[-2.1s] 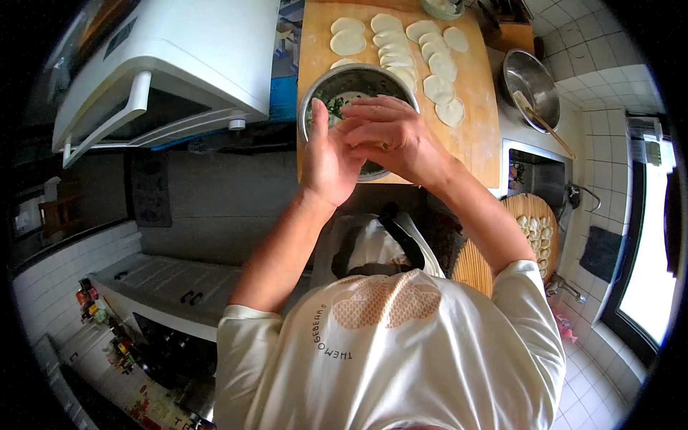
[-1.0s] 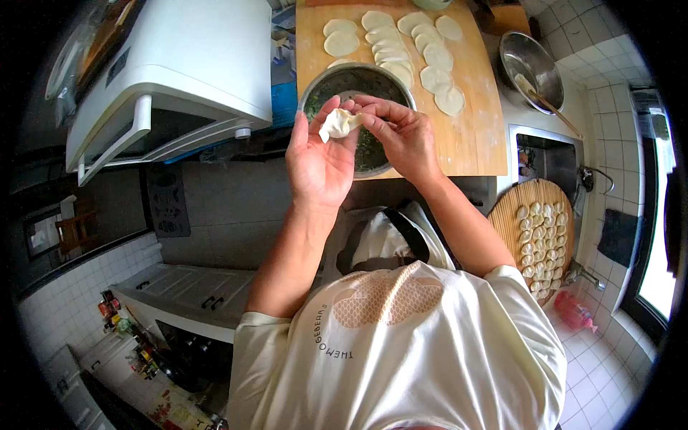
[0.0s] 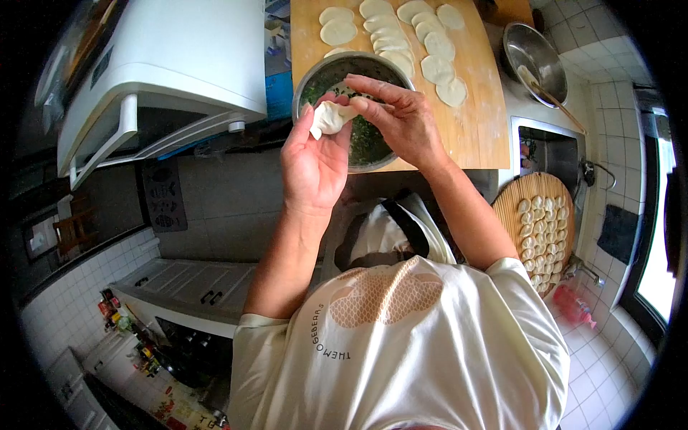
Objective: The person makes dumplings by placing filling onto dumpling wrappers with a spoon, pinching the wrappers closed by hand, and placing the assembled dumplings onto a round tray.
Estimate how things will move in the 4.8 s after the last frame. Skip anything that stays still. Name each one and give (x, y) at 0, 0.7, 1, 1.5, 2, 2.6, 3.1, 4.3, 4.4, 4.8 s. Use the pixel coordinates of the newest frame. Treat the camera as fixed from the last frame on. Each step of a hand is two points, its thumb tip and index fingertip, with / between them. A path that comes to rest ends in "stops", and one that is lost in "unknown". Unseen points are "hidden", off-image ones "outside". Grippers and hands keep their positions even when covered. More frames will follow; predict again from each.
pleated dumpling: (331, 118) (327, 120) (342, 120) (377, 140) (414, 133) (522, 244) (545, 278) (539, 269) stops
left hand: (302, 108)/(329, 97) (297, 113)/(324, 98) (329, 115)/(346, 103) (352, 115)/(388, 123) (387, 100)/(423, 117) (475, 115)/(489, 155) (524, 177)/(520, 187) (485, 168)/(489, 174) (471, 166)/(475, 171) (409, 146)/(421, 147)
right hand: (353, 104)/(346, 94) (357, 114)/(354, 100) (366, 115)/(361, 86) (370, 121)/(343, 117) (421, 123)/(394, 99) (474, 184)/(474, 167) (546, 280)/(542, 273) (501, 129)/(504, 121) (471, 92)/(476, 86) (469, 93)/(471, 95)

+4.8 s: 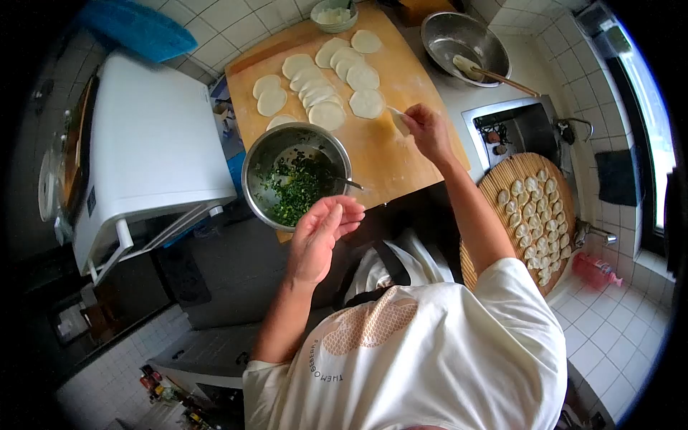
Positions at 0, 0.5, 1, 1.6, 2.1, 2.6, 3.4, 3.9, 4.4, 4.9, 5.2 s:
round dumpling wrapper: (399, 121) (320, 185) (242, 217) (258, 226) (258, 230) (253, 231) (266, 213) (279, 195) (276, 196) (269, 200) (262, 205)
metal spoon: (346, 182) (346, 182) (346, 182) (322, 169) (333, 191) (325, 202) (317, 175) (293, 205) (302, 189) (319, 166) (328, 178)
left hand: (336, 207)/(352, 201) (303, 186)/(311, 166) (219, 224)/(228, 201) (245, 226)/(251, 210) (243, 229)/(248, 214) (237, 231)/(242, 213) (233, 213)/(255, 193) (240, 196)/(270, 173) (237, 196)/(265, 173) (234, 201)/(261, 181) (227, 209)/(253, 188)
right hand: (403, 118)/(407, 118) (331, 172)/(333, 155) (325, 163)/(311, 152) (324, 174)/(324, 169) (341, 180)/(340, 183) (338, 190)/(333, 195) (344, 164)/(333, 170) (328, 216)/(311, 215) (334, 193)/(320, 187) (351, 163)/(337, 160) (343, 177)/(340, 173)

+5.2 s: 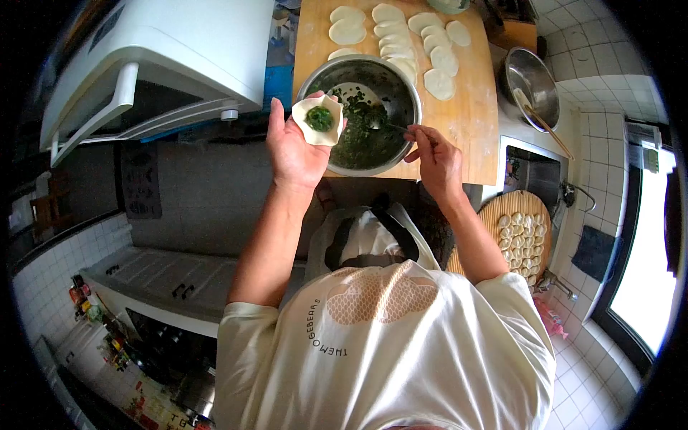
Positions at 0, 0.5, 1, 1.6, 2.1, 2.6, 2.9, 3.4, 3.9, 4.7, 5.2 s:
round dumpling wrapper: (318, 119) (309, 122) (332, 117) (334, 118) (333, 126) (341, 130) (343, 131) (348, 134) (352, 141) (355, 150) (362, 152)
metal spoon: (396, 127) (390, 127) (375, 129) (413, 116) (397, 139) stops
left hand: (273, 105)/(321, 95) (265, 107)/(310, 96) (289, 98)/(335, 92) (291, 100)/(335, 94) (294, 105)/(338, 100) (304, 107)/(344, 105) (311, 104)/(348, 106) (316, 107)/(351, 110) (325, 112)/(361, 116) (333, 119)/(371, 123) (340, 118)/(375, 120)
right hand: (419, 134)/(412, 129) (427, 127)/(414, 128) (416, 158)/(404, 148) (451, 147)/(436, 134) (408, 157)/(402, 133) (372, 133)/(372, 123) (372, 131)/(374, 123) (374, 135)/(374, 119) (382, 137)/(380, 127) (385, 144)/(384, 136) (383, 145)/(378, 130)

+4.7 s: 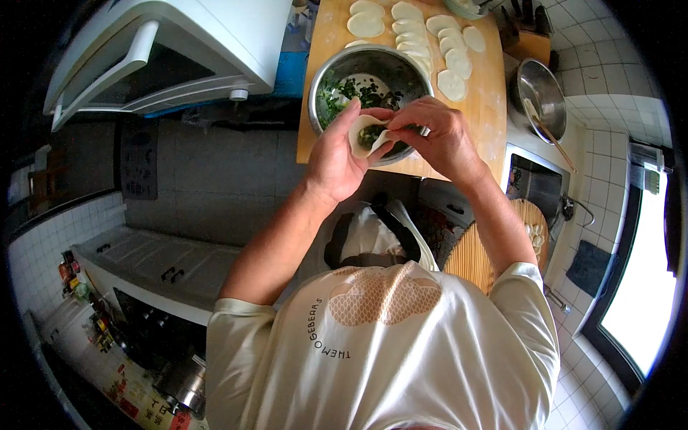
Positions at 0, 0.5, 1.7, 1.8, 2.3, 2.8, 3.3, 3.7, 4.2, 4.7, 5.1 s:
round dumpling wrapper: (369, 137) (375, 139) (382, 131) (382, 131) (396, 129) (389, 115) (392, 111) (395, 108) (400, 142) (396, 115) (393, 94)
left hand: (349, 103)/(387, 111) (357, 102)/(391, 108) (399, 142)/(400, 127) (399, 142)/(401, 125) (399, 120)/(410, 111) (414, 113)/(421, 102) (417, 92)/(421, 103) (416, 69)/(424, 95) (423, 99)/(414, 118) (425, 108)/(417, 130) (377, 56)/(416, 84)
right hand: (399, 133)/(400, 125) (397, 134)/(394, 118) (409, 133)/(406, 119) (409, 133)/(406, 120) (416, 162)/(423, 82) (425, 118)/(401, 82) (422, 96)/(407, 62) (411, 81)/(380, 58) (431, 107)/(395, 83) (432, 122)/(392, 102) (392, 126)/(416, 61)

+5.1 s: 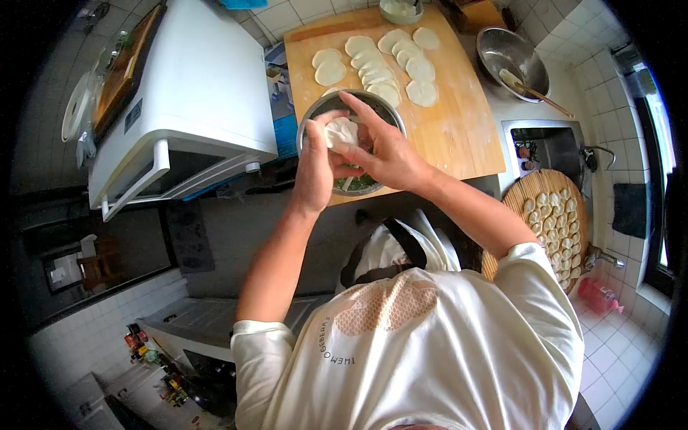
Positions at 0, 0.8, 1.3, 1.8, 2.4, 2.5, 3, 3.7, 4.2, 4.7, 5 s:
round dumpling wrapper: (342, 133) (347, 164) hidden hidden (560, 262) (557, 293) (547, 291) stops
round dumpling wrapper: (423, 92) (423, 92) (423, 92) (423, 92) (423, 92) (423, 92) (423, 92) (423, 92) (423, 92) (411, 98) (407, 75)
left hand: (297, 120)/(351, 119) (304, 126)/(351, 126) (318, 127)/(366, 131) (363, 114)/(406, 127) (520, 152)/(518, 171) (515, 150)/(516, 169) (513, 159)/(515, 176) (500, 162)/(505, 175) (456, 163)/(466, 168) (379, 185)/(399, 183) (385, 175)/(405, 167)
right hand: (340, 161)/(344, 101) (355, 166)/(350, 160) (365, 181)/(358, 172) (398, 180)/(398, 168) (562, 268)/(562, 263) (560, 294)/(559, 292) (550, 290)/(549, 292) (558, 301)/(558, 303) (540, 164)/(541, 157) (427, 91)/(429, 93) (421, 88)/(417, 85)

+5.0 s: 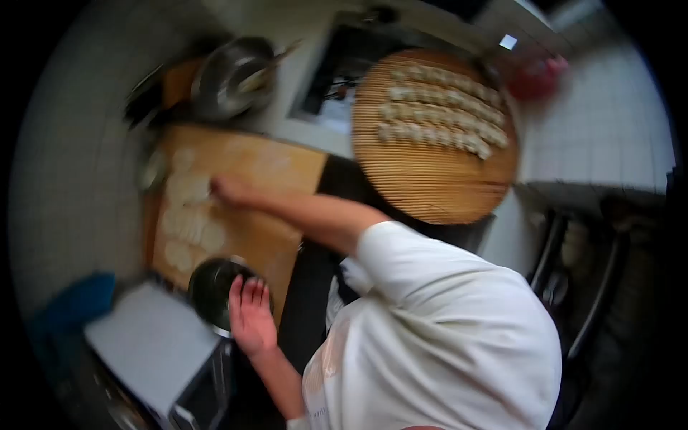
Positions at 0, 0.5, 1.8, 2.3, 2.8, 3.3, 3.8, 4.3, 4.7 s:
round dumpling wrapper: (199, 201) (204, 298) hidden (238, 335) stops
metal spoon: hidden hidden (241, 292) (228, 283) (239, 276) (257, 293) stops
left hand: (231, 301)/(238, 278) (189, 306)/(192, 282) unknown
right hand: (214, 193)/(212, 192) (189, 291)/(186, 287) (240, 291)/(240, 288) (229, 280)/(225, 281) (247, 276)/(243, 279) (168, 204)/(165, 200) (164, 151)/(163, 149) (157, 161)/(161, 152) (136, 176)/(137, 179)

